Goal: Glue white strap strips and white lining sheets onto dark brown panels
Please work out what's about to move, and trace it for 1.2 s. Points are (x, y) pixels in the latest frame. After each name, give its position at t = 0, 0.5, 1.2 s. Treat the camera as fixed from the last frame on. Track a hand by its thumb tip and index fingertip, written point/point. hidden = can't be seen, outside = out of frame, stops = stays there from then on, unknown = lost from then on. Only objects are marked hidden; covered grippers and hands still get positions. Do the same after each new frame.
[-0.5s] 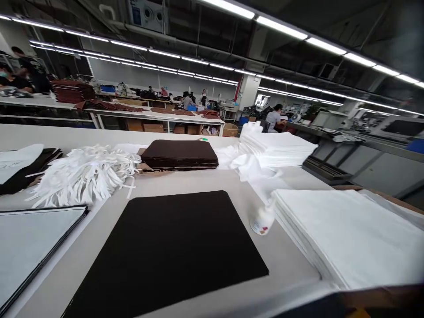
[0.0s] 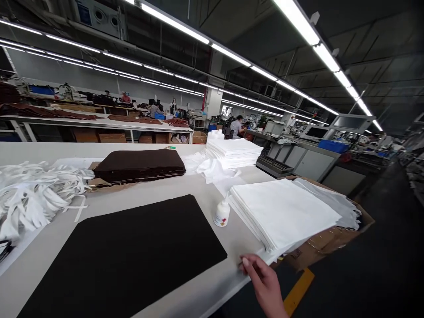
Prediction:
right hand: (245, 263)/(240, 258) (217, 222)/(224, 211) (218, 220)/(226, 216)

